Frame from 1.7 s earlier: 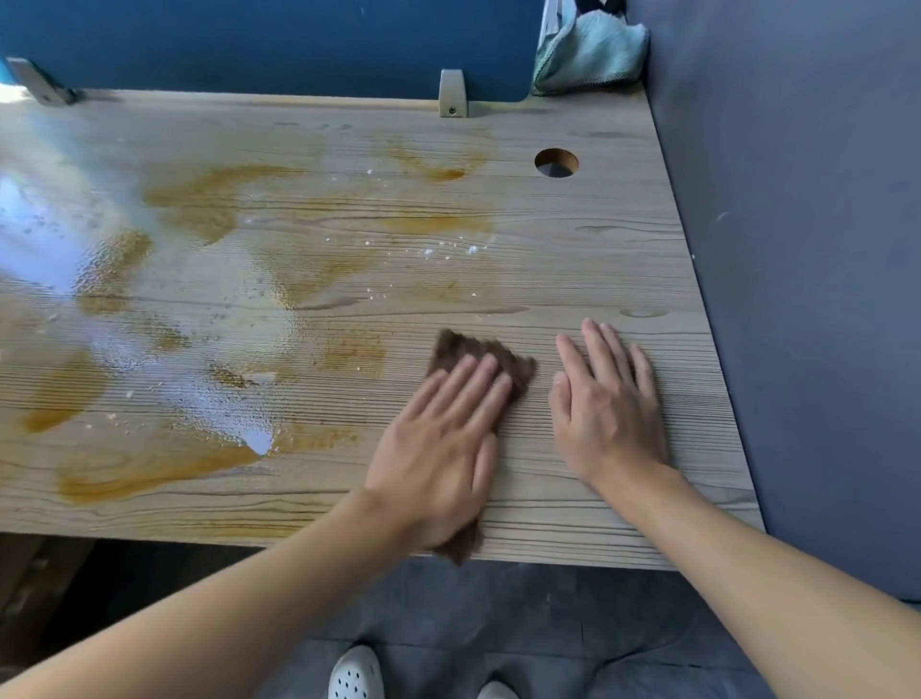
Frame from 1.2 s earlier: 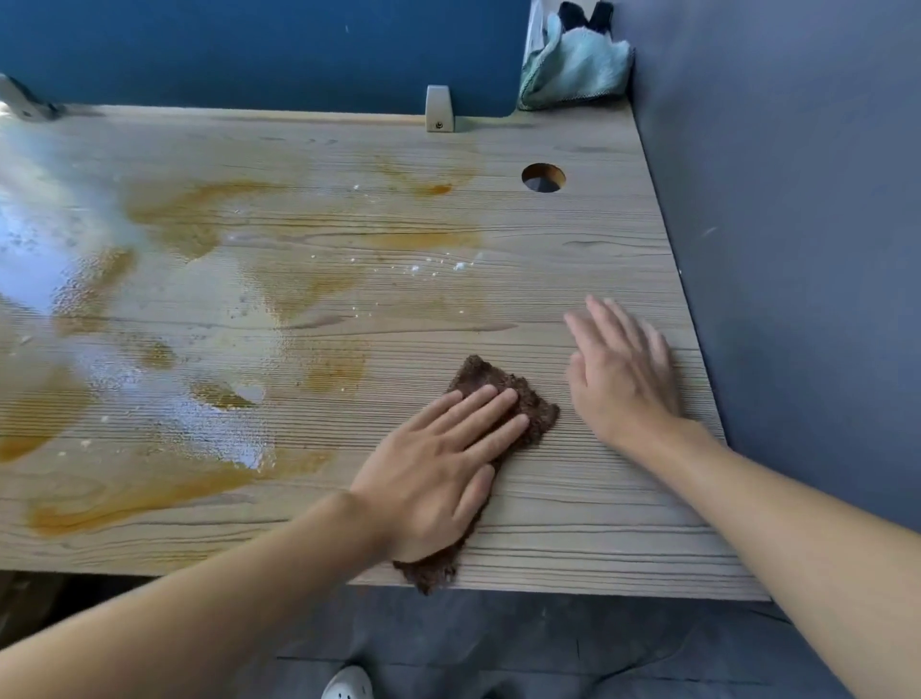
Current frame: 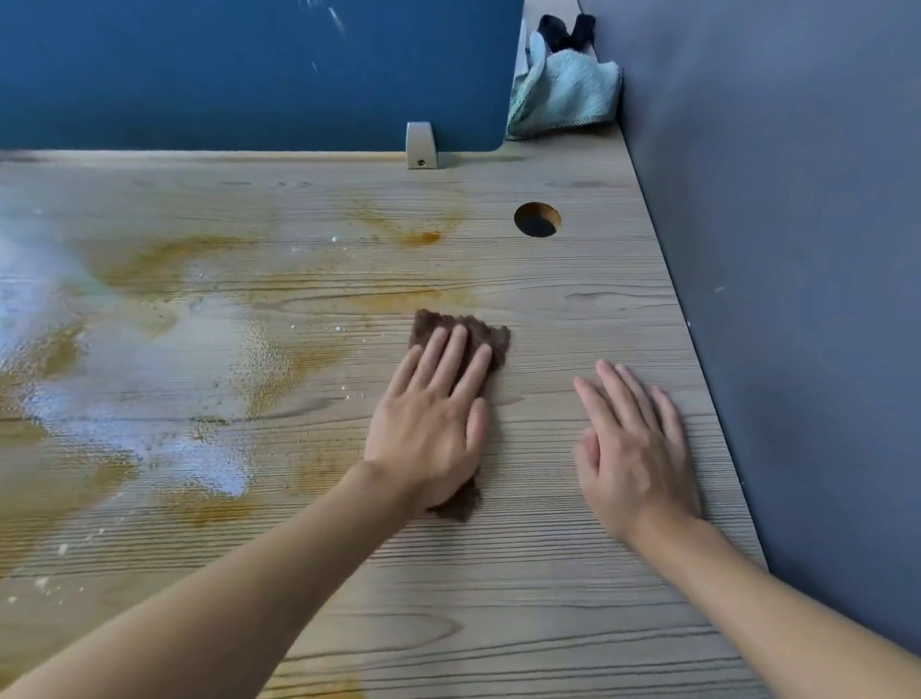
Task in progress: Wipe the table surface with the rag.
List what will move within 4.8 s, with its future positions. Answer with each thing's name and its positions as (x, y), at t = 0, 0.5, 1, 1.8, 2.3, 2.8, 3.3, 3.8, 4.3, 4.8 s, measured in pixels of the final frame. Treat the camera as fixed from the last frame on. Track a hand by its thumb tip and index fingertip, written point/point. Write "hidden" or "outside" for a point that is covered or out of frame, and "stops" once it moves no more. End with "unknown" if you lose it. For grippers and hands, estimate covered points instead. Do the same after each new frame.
brown rag: (449, 411) (474, 426) (475, 401) (449, 351) (458, 343) (453, 321) (460, 283) (473, 240) (465, 234) (464, 265)
left hand: (485, 398)/(483, 341) (504, 425)/(512, 366) (504, 406)/(520, 353) (477, 342)/(480, 293) (480, 344)/(495, 297) (472, 313)/(487, 273) (479, 263)/(489, 224) (494, 217)/(486, 181) (490, 213)/(478, 176) (492, 249)/(493, 210)
right hand: (592, 433)/(585, 383) (576, 349)/(574, 316) (564, 352)/(573, 318) (530, 307)/(533, 281) (528, 308)/(532, 282) (529, 310)/(534, 282) (540, 270)/(542, 250) stops

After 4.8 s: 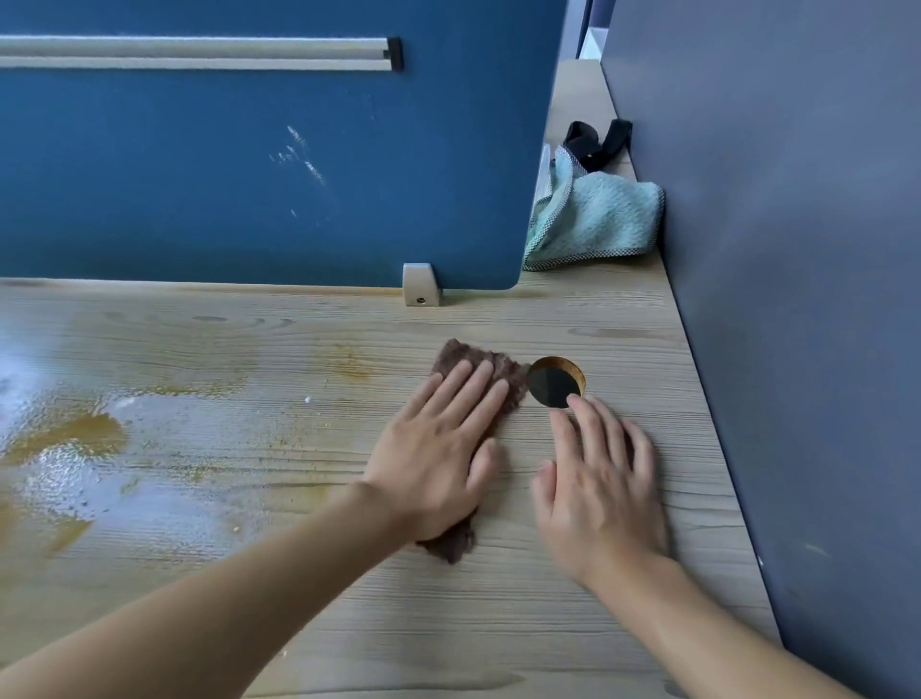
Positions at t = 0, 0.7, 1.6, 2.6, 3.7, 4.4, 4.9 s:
brown rag: (458, 447) (371, 383) (383, 368) (373, 511) (340, 546) (330, 548) (326, 615)
left hand: (494, 433)/(500, 373) (393, 361)/(386, 310) (404, 346)/(395, 299) (407, 506)/(419, 431) (366, 546)/(393, 468) (365, 539)/(368, 457) (363, 614)/(375, 517)
right hand: (551, 462)/(561, 421) (463, 473)/(476, 411) (464, 474)/(474, 414) (460, 474)/(472, 411) (445, 536)/(451, 464) (444, 536)/(449, 462) (443, 610)/(450, 528)

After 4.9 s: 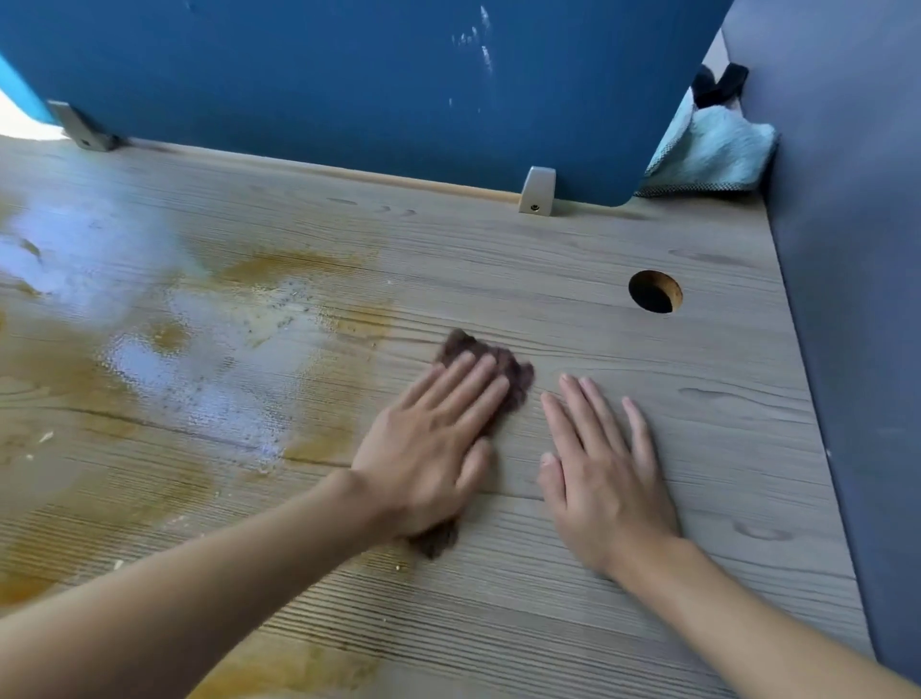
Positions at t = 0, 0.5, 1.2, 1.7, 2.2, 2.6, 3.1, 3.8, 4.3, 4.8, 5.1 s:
brown rag: (456, 438) (460, 511) (401, 423) (402, 475) (405, 582) (385, 519) (395, 613) (358, 546) (341, 597) (365, 635) outside
left hand: (490, 439)/(499, 371) (492, 528)/(520, 455) (431, 411)/(419, 349) (440, 466)/(434, 392) (445, 581)/(451, 491) (422, 505)/(419, 427) (439, 613)/(446, 518) (385, 538)/(388, 454) (365, 583)/(363, 492) (393, 624)/(378, 524) outside/(430, 626)
right hand: (550, 452)/(553, 397) (550, 454)/(562, 393) (541, 545)/(553, 470) (539, 544)/(553, 469) (539, 544)/(552, 467) (539, 541)/(551, 465) (540, 543)/(552, 467) (494, 626)/(502, 534) stops

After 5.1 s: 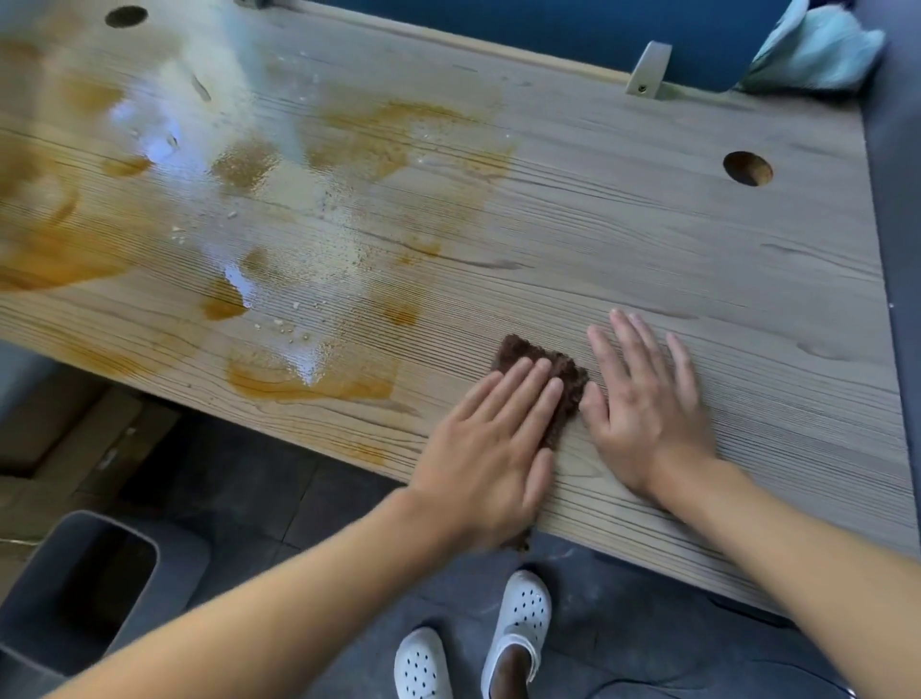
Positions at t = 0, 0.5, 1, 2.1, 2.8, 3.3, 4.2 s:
brown rag: (518, 437) (428, 364) (416, 336) (443, 385) (436, 263) (461, 290) (467, 263)
left hand: (546, 444)/(541, 373) (454, 356)/(457, 294) (445, 318)/(433, 261) (473, 382)/(479, 320) (462, 245)/(459, 198) (492, 275)/(488, 228) (496, 250)/(494, 206)
right hand: (591, 383)/(599, 332) (548, 330)/(561, 295) (544, 332)/(560, 289) (536, 283)/(546, 255) stops

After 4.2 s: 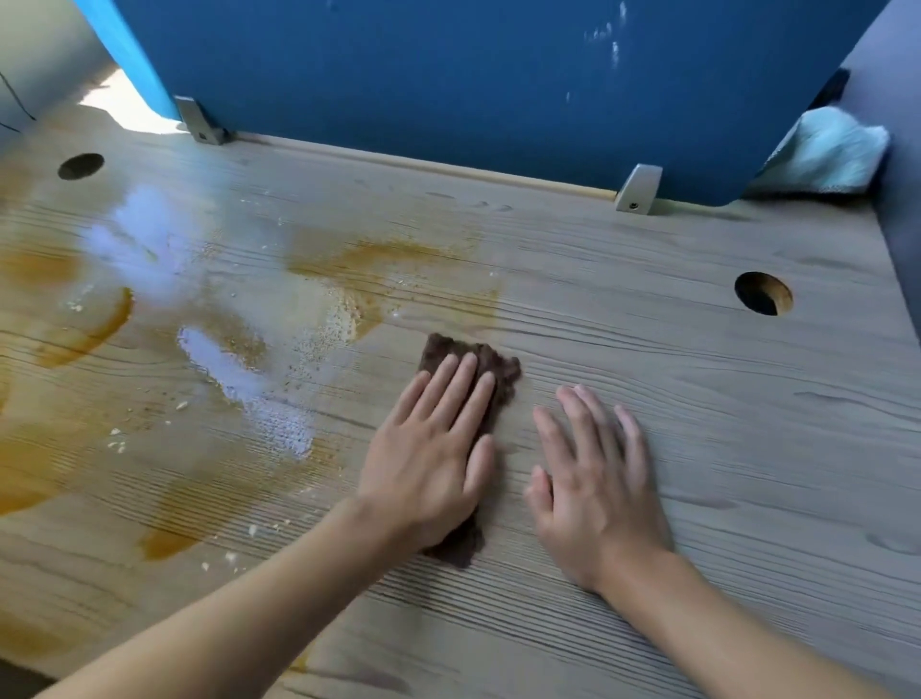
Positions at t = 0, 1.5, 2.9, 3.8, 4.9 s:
brown rag: (455, 447) (515, 426) (502, 329) (443, 278) (459, 352)
left hand: (488, 433)/(482, 370) (541, 438)/(567, 379) (531, 325)/(531, 276) (473, 264)/(462, 220) (489, 352)/(495, 299)
right hand: (540, 469)/(546, 416) (605, 346)/(582, 324) (596, 342)/(581, 307) (536, 352)/(541, 315) (534, 357)/(539, 318)

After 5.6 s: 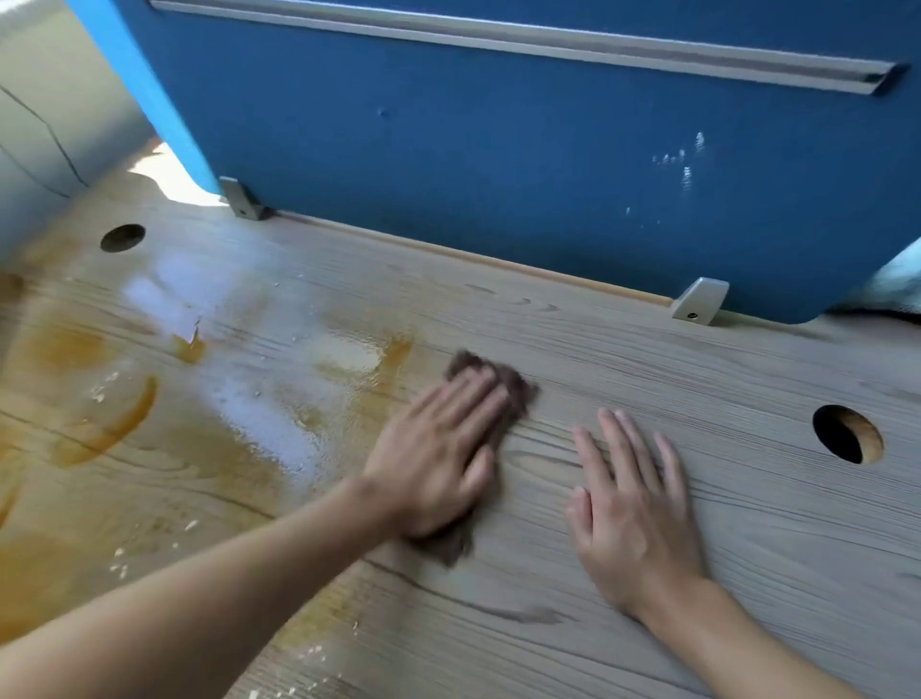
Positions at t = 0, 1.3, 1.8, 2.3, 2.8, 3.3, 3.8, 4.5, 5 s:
brown rag: (463, 454) (459, 542) (450, 508) (466, 456) (474, 442) (455, 509) (445, 594) (410, 476) (385, 502)
left hand: (492, 448)/(502, 386) (493, 539)/(503, 466) (483, 391)/(480, 386) (468, 465)/(481, 459) (499, 434)/(491, 374) (484, 509)/(483, 433) (480, 598)/(494, 510) (434, 467)/(428, 401) (407, 495)/(396, 424)
right hand: (583, 490)/(588, 439) (538, 530)/(544, 467) (537, 528)/(542, 468) (535, 531)/(541, 470) (539, 531)/(542, 468) (536, 531)/(540, 467) (507, 587)/(518, 512) (508, 582)/(519, 500) (469, 681)/(487, 582)

